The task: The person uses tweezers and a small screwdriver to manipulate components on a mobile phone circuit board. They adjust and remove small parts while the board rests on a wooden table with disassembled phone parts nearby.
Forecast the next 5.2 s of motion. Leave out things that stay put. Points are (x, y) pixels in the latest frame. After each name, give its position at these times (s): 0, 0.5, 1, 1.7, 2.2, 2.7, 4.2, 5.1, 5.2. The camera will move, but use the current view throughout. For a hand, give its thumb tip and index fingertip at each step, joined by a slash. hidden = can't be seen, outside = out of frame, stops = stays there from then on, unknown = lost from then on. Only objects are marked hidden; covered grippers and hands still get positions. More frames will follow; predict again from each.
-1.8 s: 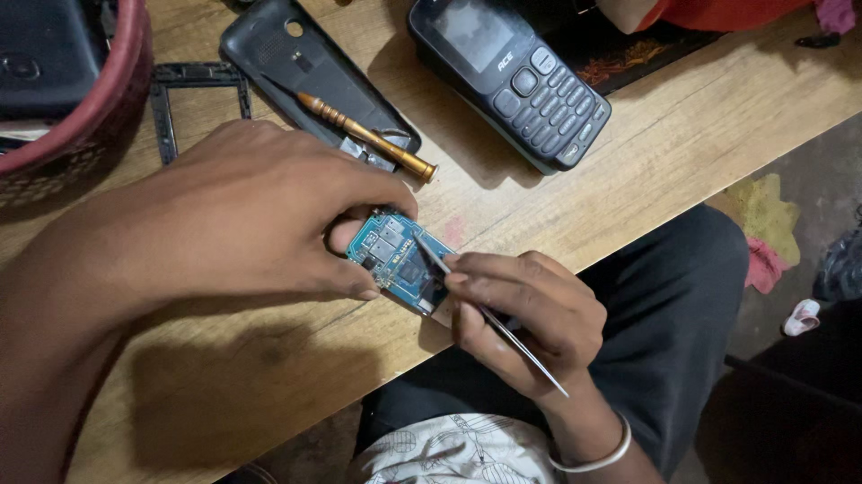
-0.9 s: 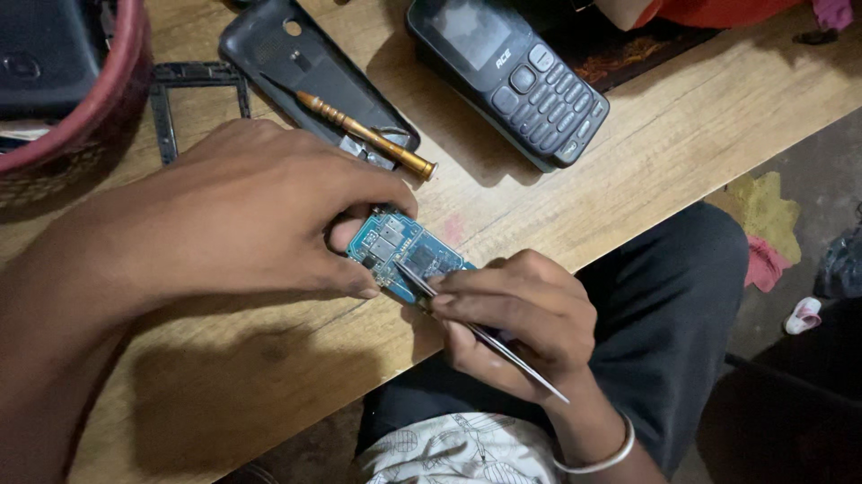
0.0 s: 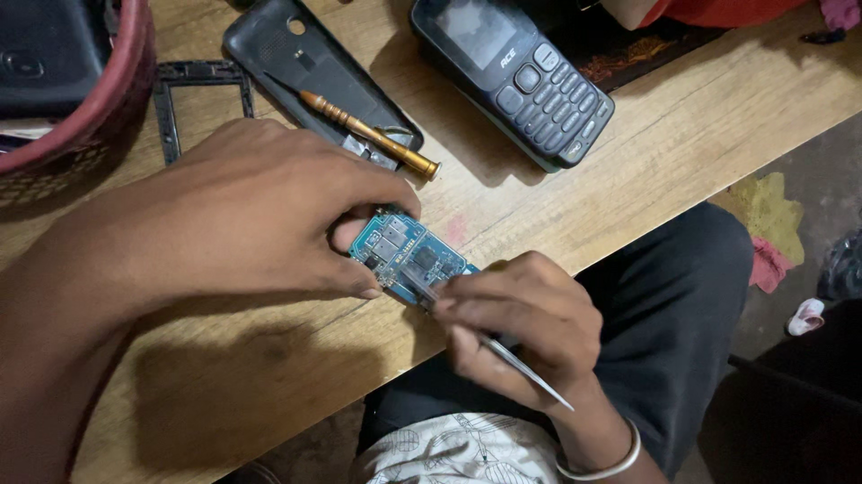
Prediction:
metal tweezers: (489, 339) (500, 325) (498, 318) (496, 325) (489, 334) (489, 334) (497, 321) (582, 362) (593, 368)
left hand: (371, 295)/(393, 219) (368, 290)/(386, 221) (367, 289)/(384, 228) (368, 291)/(392, 216) (368, 293)/(389, 218) (368, 293)/(386, 224) (363, 290)/(382, 221) (385, 292)/(409, 215) (374, 283)/(396, 220)
right hand: (444, 325)/(449, 309) (457, 308)/(470, 287) (467, 292)/(477, 267) (456, 306)/(466, 284) (449, 319)/(452, 300) (444, 317)/(448, 296) (463, 309)/(470, 280) (752, 314)/(748, 325) (737, 317)/(734, 328)

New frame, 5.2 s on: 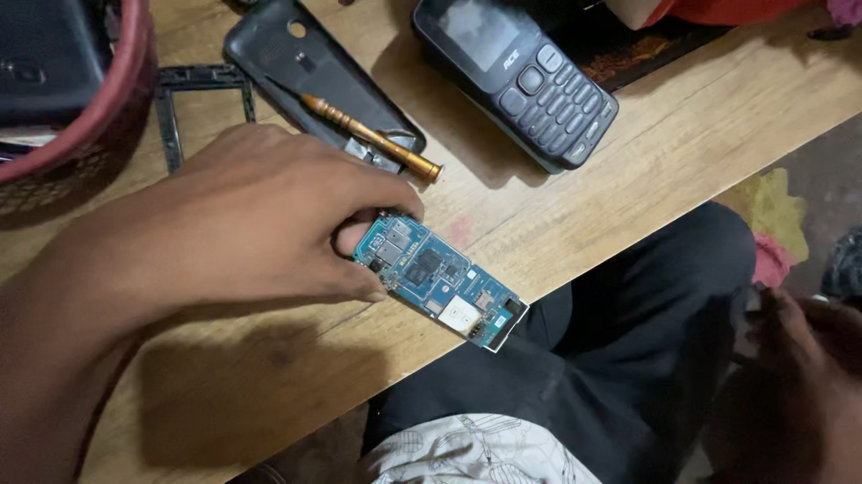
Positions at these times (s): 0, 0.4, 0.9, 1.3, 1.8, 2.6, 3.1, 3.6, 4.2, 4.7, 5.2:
blue phone circuit board: (439, 280) (436, 283) (425, 275) (423, 278) (421, 283) (429, 285) (439, 287) (454, 292) (453, 297) (448, 288) (435, 279)
metal tweezers: (597, 375) (647, 399) (484, 336) (476, 340) (498, 340) (586, 381) hidden hidden hidden hidden (509, 346)
left hand: (372, 289)/(394, 223) (377, 298)/(392, 219) (367, 308)/(397, 204) (346, 283)/(385, 197) (342, 284)/(380, 202) (337, 273)/(375, 200) (327, 260)/(370, 203) (344, 260)/(389, 203) (363, 272)/(399, 211) (353, 274)/(391, 206) (364, 280)/(407, 209)
right hand: (743, 314)/(741, 326) (572, 381)/(591, 340) (437, 329)/(466, 310) (433, 329)/(456, 311) (456, 320)/(468, 310) (537, 345)/(531, 305) (680, 272)/(666, 261) (682, 268)/(649, 243) (671, 301)/(590, 240) (743, 373)/(587, 274) (465, 339)/(478, 303)

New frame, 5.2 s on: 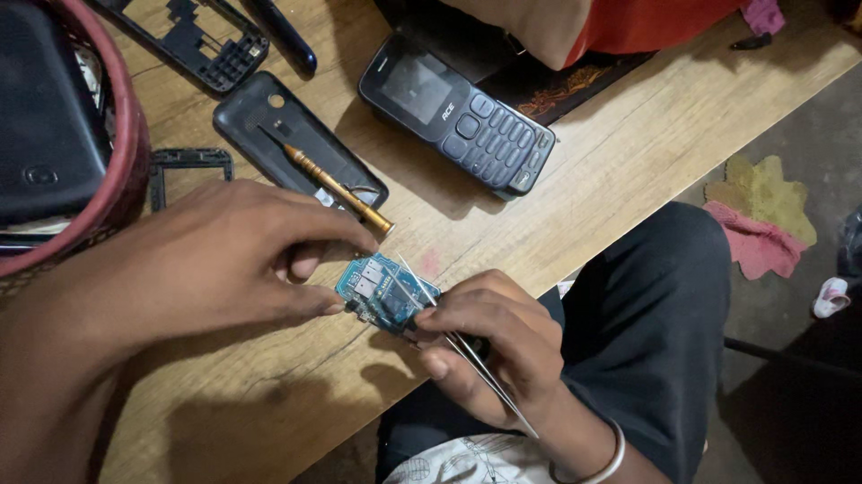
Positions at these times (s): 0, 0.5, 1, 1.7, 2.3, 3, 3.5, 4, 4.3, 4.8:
metal tweezers: (461, 347) (461, 340) (448, 336) (454, 342) (456, 356) (457, 349) (464, 356) (539, 333) (478, 263) (412, 223)
left hand: (336, 306)/(371, 240) (332, 310)/(365, 248) (329, 308)/(360, 248) (336, 307)/(361, 239) (335, 314)/(356, 241) (332, 312)/(346, 245) (327, 314)/(350, 242) (319, 306)/(345, 242) (321, 309)/(346, 240) (316, 313)/(341, 246)
right hand: (422, 345)/(429, 312) (419, 328)/(428, 299) (404, 338)/(419, 306) (410, 329)/(412, 305) (407, 339)/(413, 320) (406, 342)/(413, 322) (407, 342)/(412, 322) (478, 299)/(489, 284) (465, 269)/(484, 250) (452, 266)/(470, 241)

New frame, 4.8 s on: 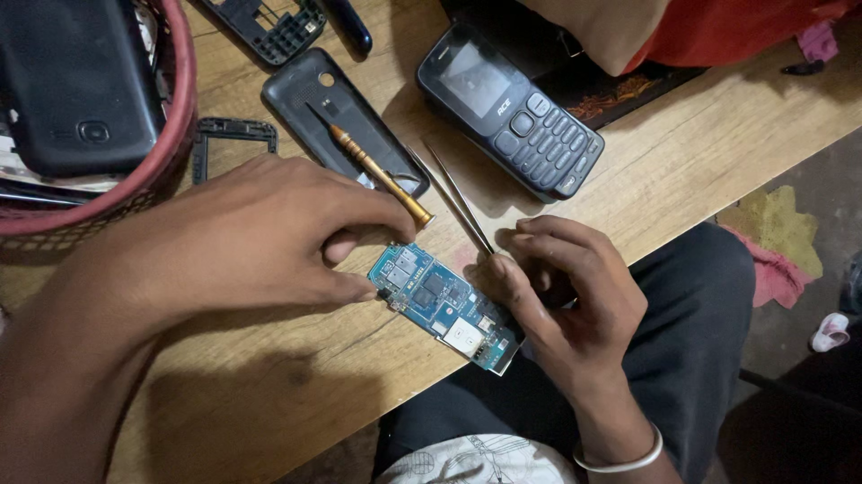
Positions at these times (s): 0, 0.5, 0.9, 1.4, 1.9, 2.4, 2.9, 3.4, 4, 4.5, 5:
blue phone circuit board: (447, 304) (442, 305) (416, 299) (451, 300) (448, 301) (445, 299) stops
gold screwdriver: (376, 169) (376, 169) (378, 171) (581, 213) (637, 290) (524, 346) (555, 378) (545, 374) (533, 380) (532, 367) (540, 367)
left hand: (362, 296)/(388, 231) (401, 300)/(437, 224) (378, 296)/(413, 239) (375, 289)/(399, 235) (377, 292)/(401, 234) (359, 290)/(384, 238) (362, 288)/(389, 235) (351, 285)/(385, 231) (367, 289)/(384, 241) (367, 286)/(391, 232) (360, 288)/(384, 235)
right hand: (501, 263)/(524, 240) (469, 259)/(484, 228) (428, 261)/(436, 211) (714, 293)/(719, 232) (696, 307)/(725, 244) (514, 392)/(540, 323) (525, 365)/(537, 346) (508, 354)/(530, 343) (497, 363)/(516, 351) stops

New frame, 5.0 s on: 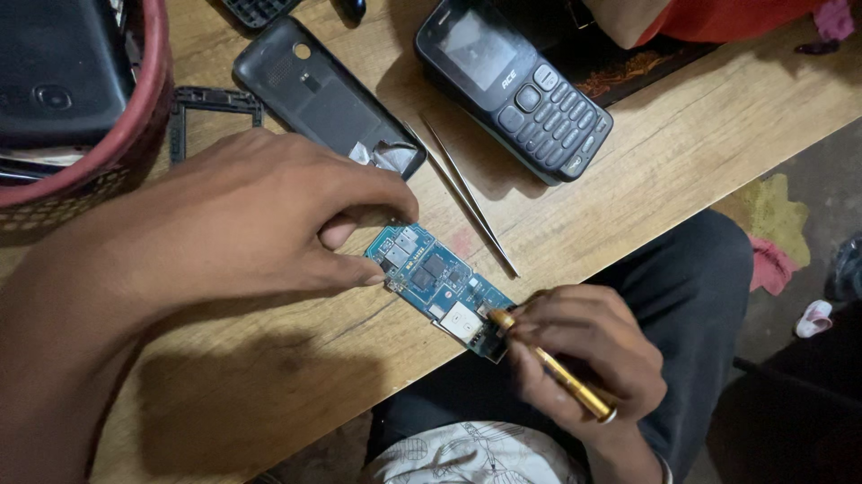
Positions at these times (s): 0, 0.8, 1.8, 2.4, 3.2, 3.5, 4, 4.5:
left hand: (357, 275)/(382, 218) (359, 278)/(377, 223) (421, 325)/(448, 269) (429, 325)/(458, 269) (436, 327)/(456, 266) (424, 326)/(449, 269) (436, 330)/(456, 264) (421, 323)/(444, 261)

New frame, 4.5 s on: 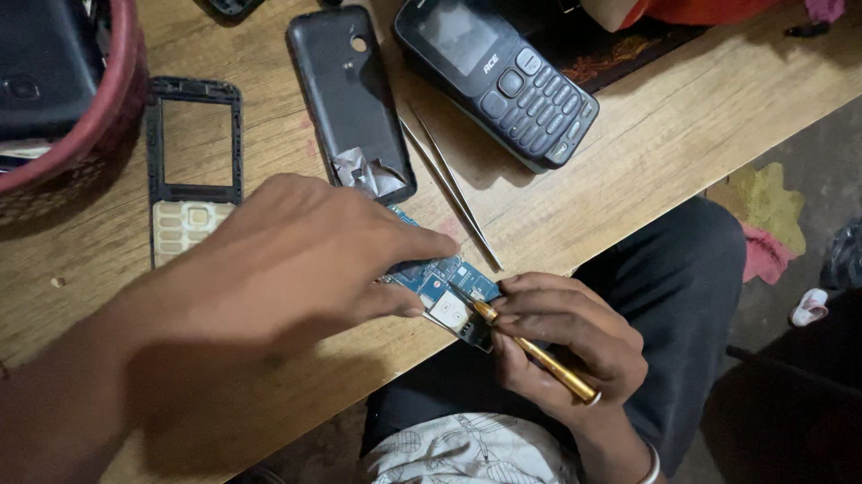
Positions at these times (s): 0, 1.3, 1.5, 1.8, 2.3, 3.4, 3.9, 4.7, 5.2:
gold screwdriver: (529, 347) (528, 354) (528, 355) (532, 352) (531, 351) (533, 355) (534, 356) (515, 361) (516, 361)
left hand: (411, 320)/(435, 255) (442, 349)/(433, 307) (435, 356)/(432, 310) (446, 355)/(437, 307) (439, 352)/(428, 313) (461, 369)/(392, 277) (461, 368)/(389, 290) (379, 314)/(373, 298) (399, 322)/(361, 292)

